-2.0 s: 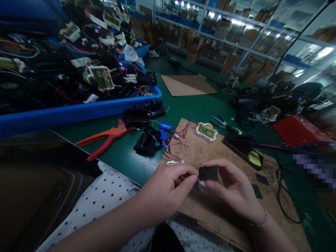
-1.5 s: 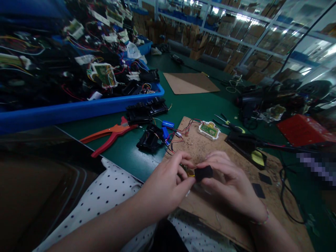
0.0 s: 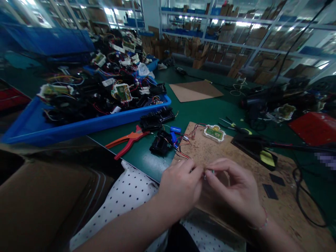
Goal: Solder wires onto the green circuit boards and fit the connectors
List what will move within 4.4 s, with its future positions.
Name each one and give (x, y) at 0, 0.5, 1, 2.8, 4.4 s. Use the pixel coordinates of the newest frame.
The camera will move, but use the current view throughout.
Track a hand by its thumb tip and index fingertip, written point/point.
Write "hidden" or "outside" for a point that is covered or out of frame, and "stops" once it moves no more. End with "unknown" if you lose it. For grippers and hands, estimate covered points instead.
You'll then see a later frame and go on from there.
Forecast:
black foam square: (204, 155) (205, 137) (295, 148) hidden hidden
white-framed green circuit board with wires: (190, 160) (202, 155) (277, 164) (229, 165) (229, 165)
black plastic housing: (162, 143) hidden hidden (161, 140) (170, 179)
left hand: (200, 175)/(202, 173) (222, 111)/(233, 124) unknown
right hand: (208, 176)/(209, 172) (191, 168)/(189, 133) (290, 87)/(247, 112) (237, 207)/(235, 190) (175, 185)/(176, 186)

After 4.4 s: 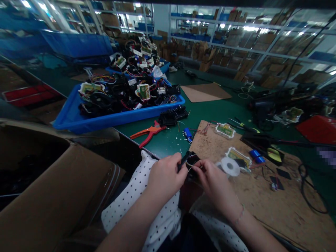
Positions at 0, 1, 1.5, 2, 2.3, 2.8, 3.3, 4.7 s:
black plastic housing: (190, 164) (187, 153) (199, 146) (194, 142) (197, 146) (202, 154) stops
left hand: (183, 164)/(179, 170) (183, 151)/(177, 157) (196, 142)/(191, 144) (225, 154)/(229, 154) (224, 156)/(224, 156) (222, 162)/(220, 163) (225, 169)/(225, 170) (228, 178)/(234, 176)

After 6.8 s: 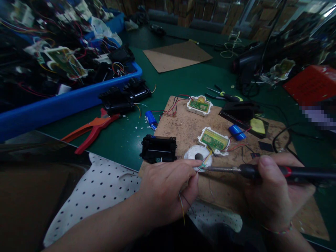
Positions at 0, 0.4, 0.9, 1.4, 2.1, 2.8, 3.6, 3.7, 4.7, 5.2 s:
black and red soldering iron: (265, 172) (263, 172) (269, 173) (270, 168) (231, 176) (236, 173) (237, 168) (237, 168) hidden (258, 181)
left hand: (194, 177)/(196, 179) (194, 178)/(196, 180) (193, 178)/(195, 180) (194, 177)/(196, 178) (165, 181)/(181, 170) (172, 195)/(184, 198) (192, 170)/(192, 175) (193, 170)/(192, 175) (192, 172)/(194, 178) (192, 173)/(194, 177)
right hand: (260, 156)/(259, 170) (259, 156)/(258, 170) (265, 157)/(265, 170) (246, 163)/(255, 153) (205, 168)/(216, 148) stops

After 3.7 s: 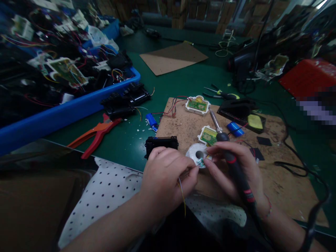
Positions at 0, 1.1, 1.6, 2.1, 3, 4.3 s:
black and red soldering iron: (232, 161) hidden (260, 172) (259, 171) (259, 154) (233, 164)
left hand: (194, 167)/(194, 172) (194, 169)/(196, 174) (194, 170)/(196, 174) (193, 170)/(195, 175) (193, 171)/(196, 175) (167, 200)/(179, 196)

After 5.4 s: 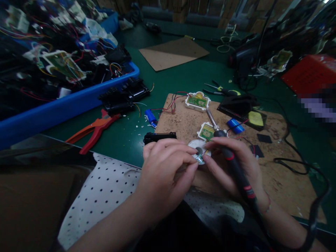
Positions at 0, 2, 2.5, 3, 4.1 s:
black and red soldering iron: (232, 160) hidden hidden (255, 154) (231, 163)
left hand: (192, 163)/(195, 166) (192, 163)/(195, 167) (192, 163)/(195, 167) (192, 162)/(195, 167) (170, 170)/(180, 164)

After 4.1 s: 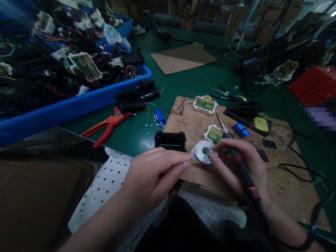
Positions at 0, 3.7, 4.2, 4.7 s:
black and red soldering iron: (239, 162) hidden (276, 173) hidden
left hand: (182, 165)/(192, 160) (199, 160)/(204, 163) stops

